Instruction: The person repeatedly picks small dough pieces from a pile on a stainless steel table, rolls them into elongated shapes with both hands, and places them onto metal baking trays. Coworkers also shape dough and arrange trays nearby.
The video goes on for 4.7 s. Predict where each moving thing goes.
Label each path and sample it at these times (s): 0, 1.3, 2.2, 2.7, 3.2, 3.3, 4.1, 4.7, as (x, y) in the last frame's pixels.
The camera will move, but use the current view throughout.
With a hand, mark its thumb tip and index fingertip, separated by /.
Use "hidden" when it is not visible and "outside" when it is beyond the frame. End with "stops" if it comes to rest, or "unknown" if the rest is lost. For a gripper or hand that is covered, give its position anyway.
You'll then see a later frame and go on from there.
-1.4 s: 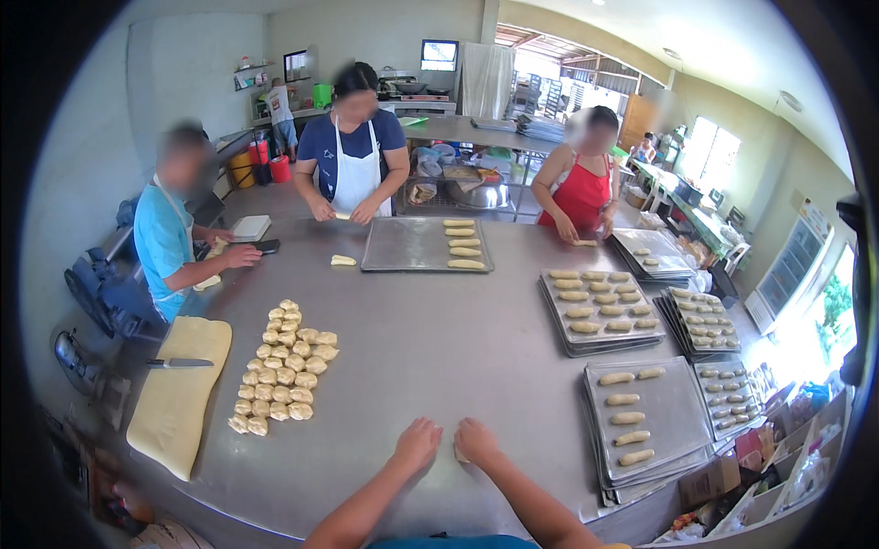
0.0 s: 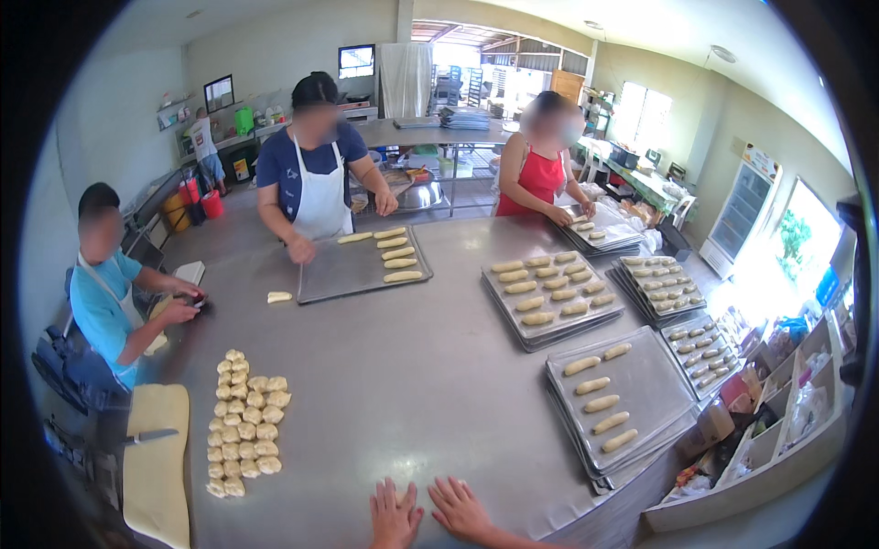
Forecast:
dough piece rolled into a log: hidden (387, 485) (382, 486) (373, 460) (366, 436) (368, 449) stops
dough piece rolled into a log: hidden (451, 482) (453, 480) (449, 453) (445, 428) (455, 442) (448, 467) (453, 435)
left hand: (422, 511)/(413, 486) (414, 498)/(403, 475) (404, 499)/(393, 475) (401, 462)/(384, 440) (377, 397)/(358, 381) (387, 426)/(373, 407) (401, 459)/(384, 438) (396, 436)/(379, 416)
right hand: (432, 511)/(429, 487) (434, 487)/(446, 456) (434, 494)/(446, 462) (421, 461)/(434, 430) (411, 392)/(425, 366) (417, 426)/(431, 399) (419, 470)/(428, 439) (409, 430)/(423, 403)

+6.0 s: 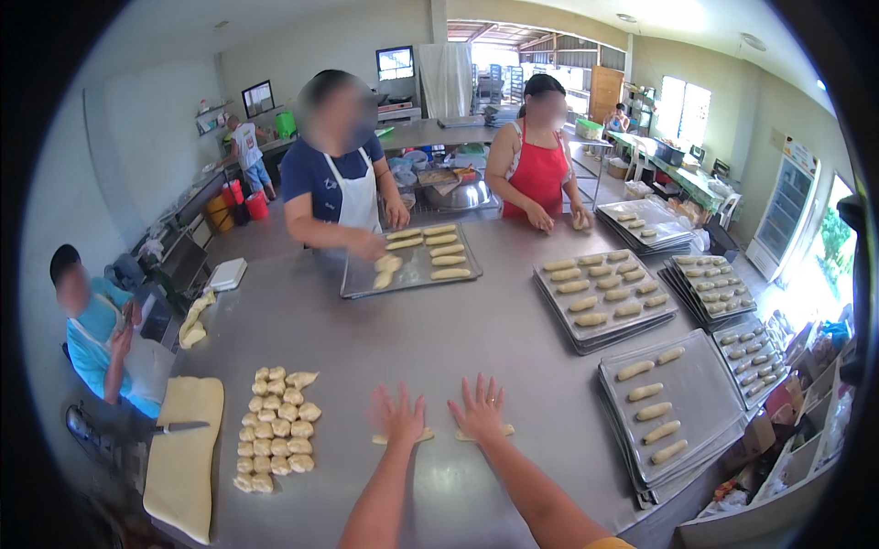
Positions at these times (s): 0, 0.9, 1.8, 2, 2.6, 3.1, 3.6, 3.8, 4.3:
dough piece rolled into a log: (485, 432) (488, 444) (489, 486) (489, 486) (470, 447) (485, 486) (521, 469) (641, 444) (706, 393)
right hand: (448, 404)/(466, 376) (444, 434)/(457, 404) (537, 503)/(540, 479) (487, 525)/(488, 493) (466, 439)/(477, 410) (528, 511)/(520, 494) (620, 489)/(602, 473) (656, 468)/(658, 433) (725, 394)/(720, 385)

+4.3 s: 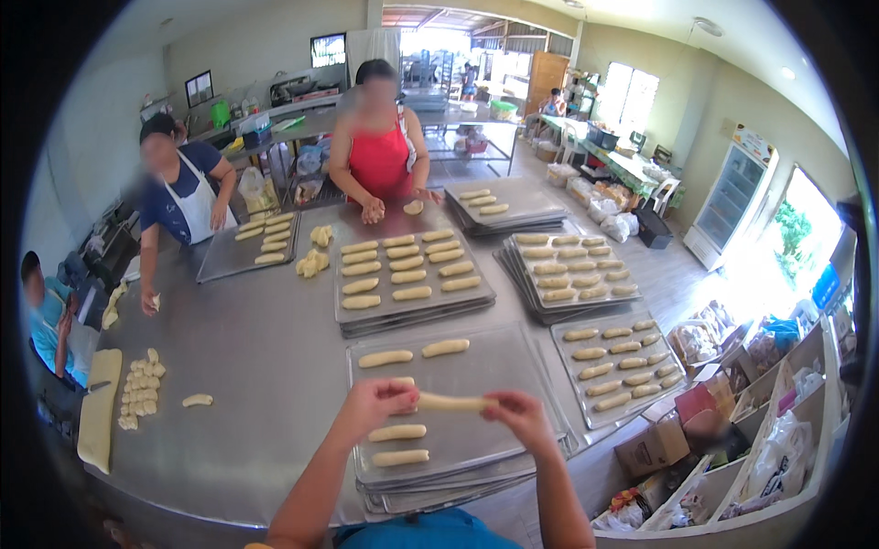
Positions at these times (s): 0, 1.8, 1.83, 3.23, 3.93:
dough piece rolled into a log: (452, 402) (447, 378) stops
left hand: (414, 398)/(416, 388) (435, 367)/(433, 353) (434, 366)/(432, 352) (263, 462)/(262, 450) (200, 513)/(200, 505)
right hand: (486, 410)/(484, 397) (460, 362)/(456, 349) (460, 360)/(455, 347) (317, 414)/(310, 398) (228, 440)/(226, 426)

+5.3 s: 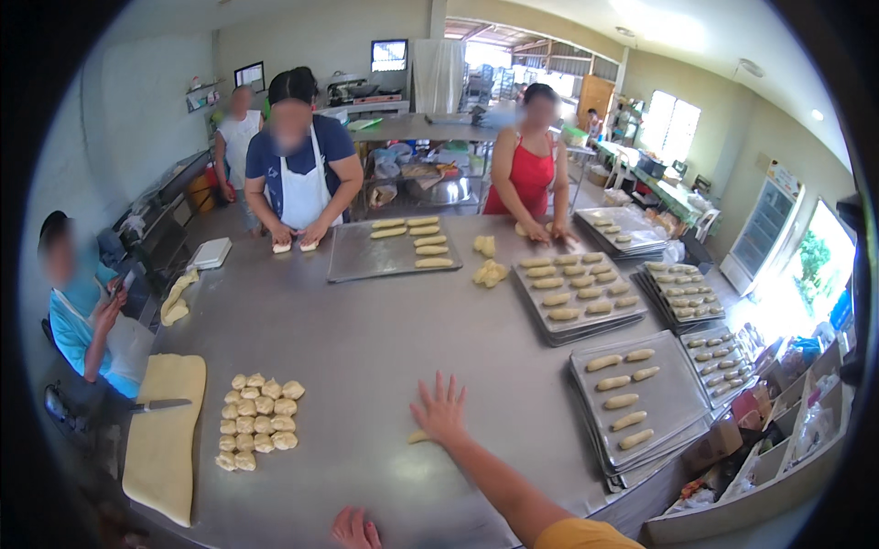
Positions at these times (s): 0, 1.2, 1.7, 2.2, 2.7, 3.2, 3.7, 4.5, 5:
dough piece rolled into a log: (429, 435) (511, 473) (674, 378) (653, 390) stops
small dough piece: hidden hidden hidden hidden hidden hidden (225, 466) (222, 463) (257, 525)
small dough piece: hidden hidden hidden hidden hidden hidden (244, 463) (245, 476) outside
left hand: (368, 522)/(360, 508) (522, 472)/(526, 460) (661, 389)/(659, 379) (620, 402)/(619, 390) (589, 451)/(588, 439) outside outside outside/(237, 535) (266, 517)/(280, 509)
right hand: (414, 408)/(425, 382) (549, 492)/(536, 480) (686, 378)/(680, 372) (670, 385)/(669, 370) (662, 387)/(659, 373) (524, 477)/(511, 466) (277, 490)/(265, 474) (236, 466)/(238, 458) (285, 522)/(280, 514)

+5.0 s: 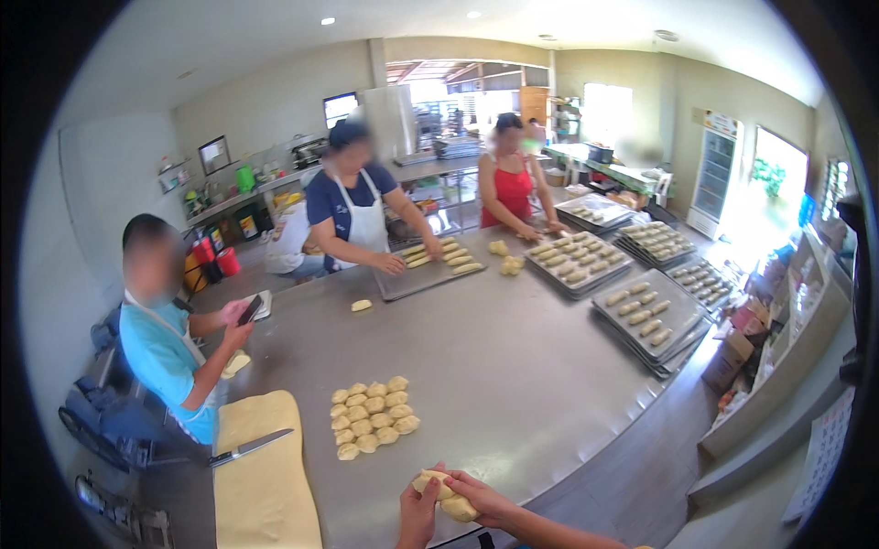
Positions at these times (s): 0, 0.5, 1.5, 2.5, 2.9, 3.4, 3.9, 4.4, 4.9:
small dough piece: (430, 484) (450, 457) (552, 425) (498, 428) (526, 414) (519, 384) (525, 389) (514, 413) (514, 413)
small dough piece: (459, 506) (570, 518) (661, 443) (575, 386) (583, 368) (576, 344) (566, 353) (559, 372) (561, 375)
left hand: (430, 480)/(436, 470) (415, 446)/(428, 437) (510, 404)/(532, 422) (456, 419)/(485, 427) (523, 420)/(513, 416) (523, 393)/(507, 389) (506, 361)/(501, 351) (506, 372)/(483, 369) unknown
right hand: (447, 478)/(434, 480) (557, 490)/(541, 504) (666, 418)/(658, 436) (568, 362)/(560, 387) (579, 372)/(571, 372) (573, 355)/(568, 344) (548, 328)/(543, 321) (525, 361)/(521, 355) (530, 361)/(525, 347)

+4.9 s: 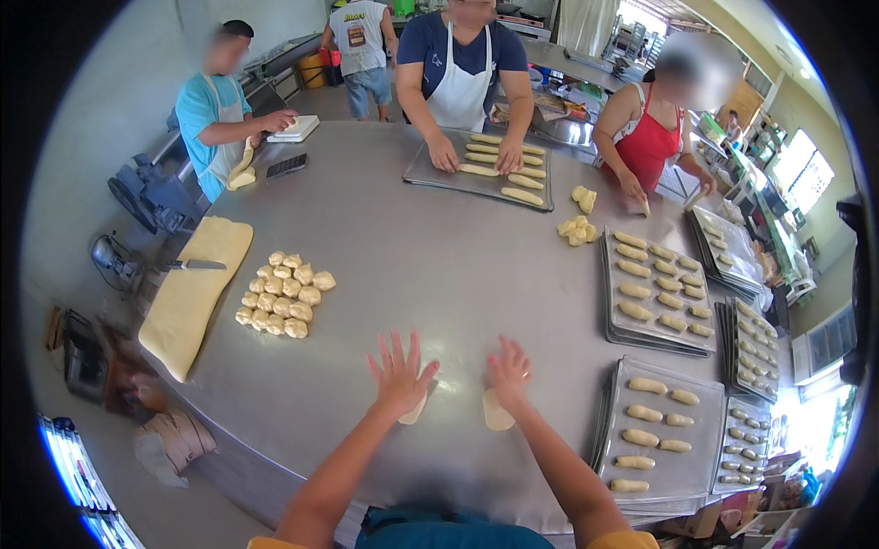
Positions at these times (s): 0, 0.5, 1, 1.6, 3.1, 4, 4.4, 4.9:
small dough piece: (412, 399) (414, 399) (419, 406) (418, 400) hidden (416, 354) (415, 392) (396, 421)
small dough piece: (497, 408) (497, 406) (496, 409) (496, 402) hidden (506, 372) (483, 402) (486, 428)
right hand: (479, 365)/(495, 341) (474, 355)/(487, 330) (480, 374)/(503, 345) (476, 370)/(483, 348) (471, 401)/(483, 381) (490, 327)/(521, 313) (458, 402)/(487, 379) (447, 452)/(474, 425)

